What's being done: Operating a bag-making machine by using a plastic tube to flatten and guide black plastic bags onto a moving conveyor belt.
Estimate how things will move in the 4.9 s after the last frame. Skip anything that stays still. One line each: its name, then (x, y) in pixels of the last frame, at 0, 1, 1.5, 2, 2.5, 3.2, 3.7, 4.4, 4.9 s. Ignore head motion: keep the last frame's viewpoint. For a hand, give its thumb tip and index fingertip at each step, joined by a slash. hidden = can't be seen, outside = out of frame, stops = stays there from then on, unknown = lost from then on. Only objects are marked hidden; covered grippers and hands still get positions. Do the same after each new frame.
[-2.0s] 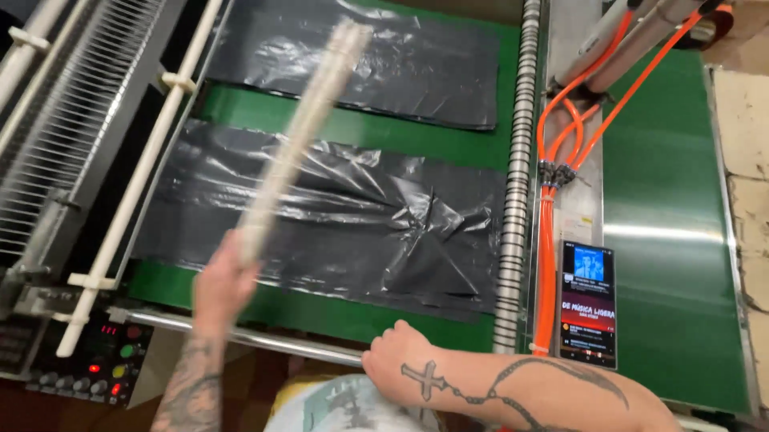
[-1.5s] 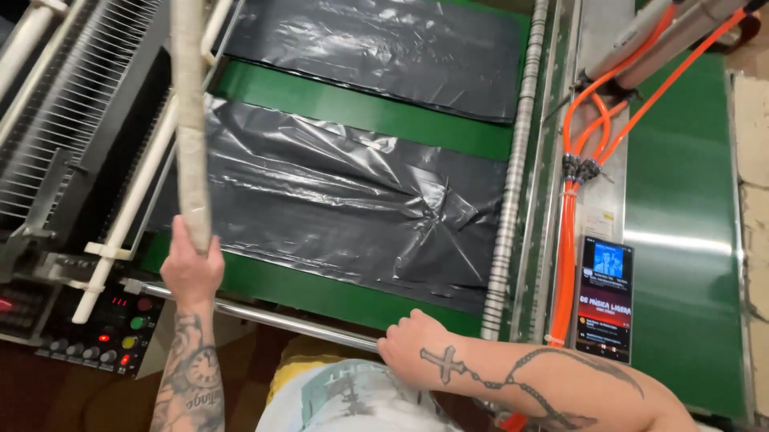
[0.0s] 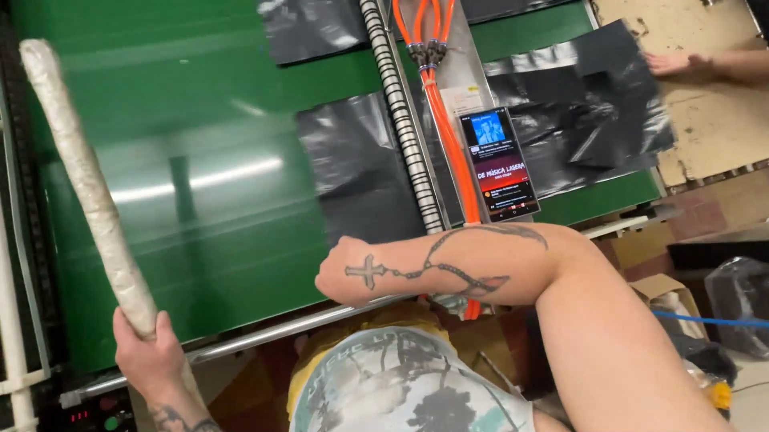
white plastic tube: (96, 204) (269, 128) (251, 129) (68, 266) (78, 268) (276, 130) (159, 204) outside (321, 122)
left hand: (162, 314)/(123, 305) (283, 136)/(264, 127) (248, 157)/(242, 142) (155, 333)/(106, 335) (155, 338)/(109, 337) (278, 129)/(274, 127) (193, 267)/(161, 250) (64, 264)/outside (328, 124)/(308, 106)
right hand: (350, 281)/(355, 289) (365, 298)/(354, 297) (346, 302)/(345, 301) (338, 296)/(342, 293) (342, 302)/(334, 283) (343, 307)/(345, 302) (345, 309)/(340, 295) (349, 308)/(346, 298) (349, 313)/(360, 324)

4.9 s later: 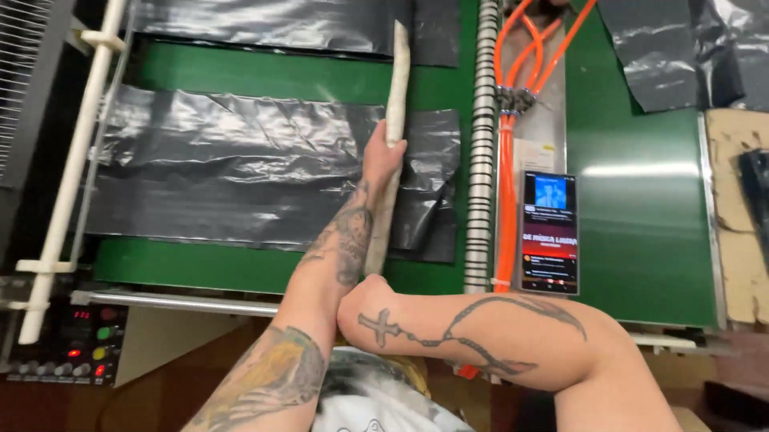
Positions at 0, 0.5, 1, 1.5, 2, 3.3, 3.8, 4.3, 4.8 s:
white plastic tube: (394, 138) (232, 168) (48, 189) (394, 98) (303, 131) (378, 146) (250, 142) (87, 130) (387, 118)
left hand: (400, 142)/(387, 120) (232, 213)/(224, 191) (83, 207)/(37, 187) (407, 121)/(405, 109) (295, 155)/(313, 157) (161, 276)/(152, 258) (167, 285)/(161, 272) (165, 285)/(158, 284) (149, 272)/(146, 273)
right hand: (356, 327)/(361, 341) (362, 329)/(366, 347) (350, 320)/(355, 334) (351, 316)/(344, 321) (321, 299)/(317, 297) (363, 230)/(366, 234) (259, 283)/(264, 260) (178, 260)/(183, 239) (357, 204)/(371, 204)

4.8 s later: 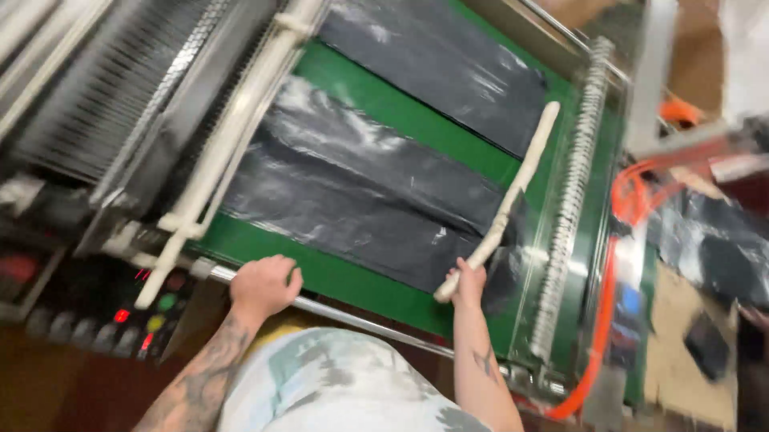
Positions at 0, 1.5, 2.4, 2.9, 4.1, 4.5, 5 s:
white plastic tube: (511, 202) (494, 197) (371, 158) (405, 152) (324, 138) (420, 156) (496, 209)
left hand: (296, 274)/(290, 273) (274, 277)/(278, 286) (298, 271)/(304, 256) (292, 277)/(298, 268) (282, 276)/(283, 280) stops
right hand: (458, 259)/(466, 261) (451, 256)/(466, 256) (382, 285)/(389, 264) (388, 248)/(399, 239) (343, 263)/(351, 249) (393, 253)/(413, 241) (456, 269)/(463, 262)

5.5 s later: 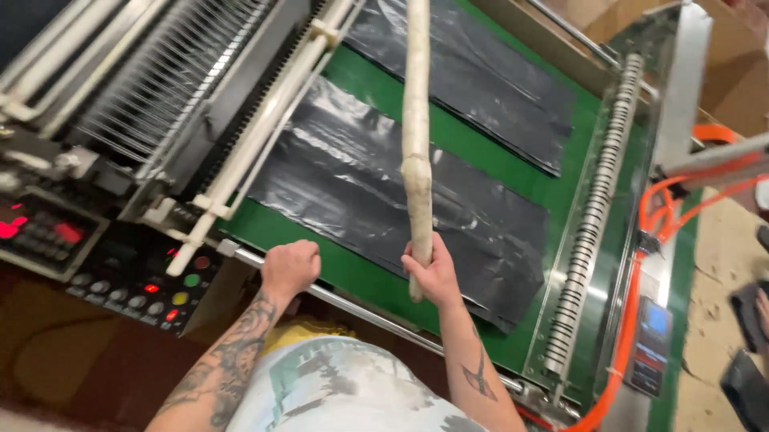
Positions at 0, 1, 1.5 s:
white plastic tube: (416, 150) (526, 215) (414, 222)
left hand: (311, 256)/(308, 261) (300, 255)/(298, 261) (293, 254)/(292, 258)
right hand: (402, 256)/(413, 245) (482, 269)/(475, 273) (343, 364)/(339, 346)

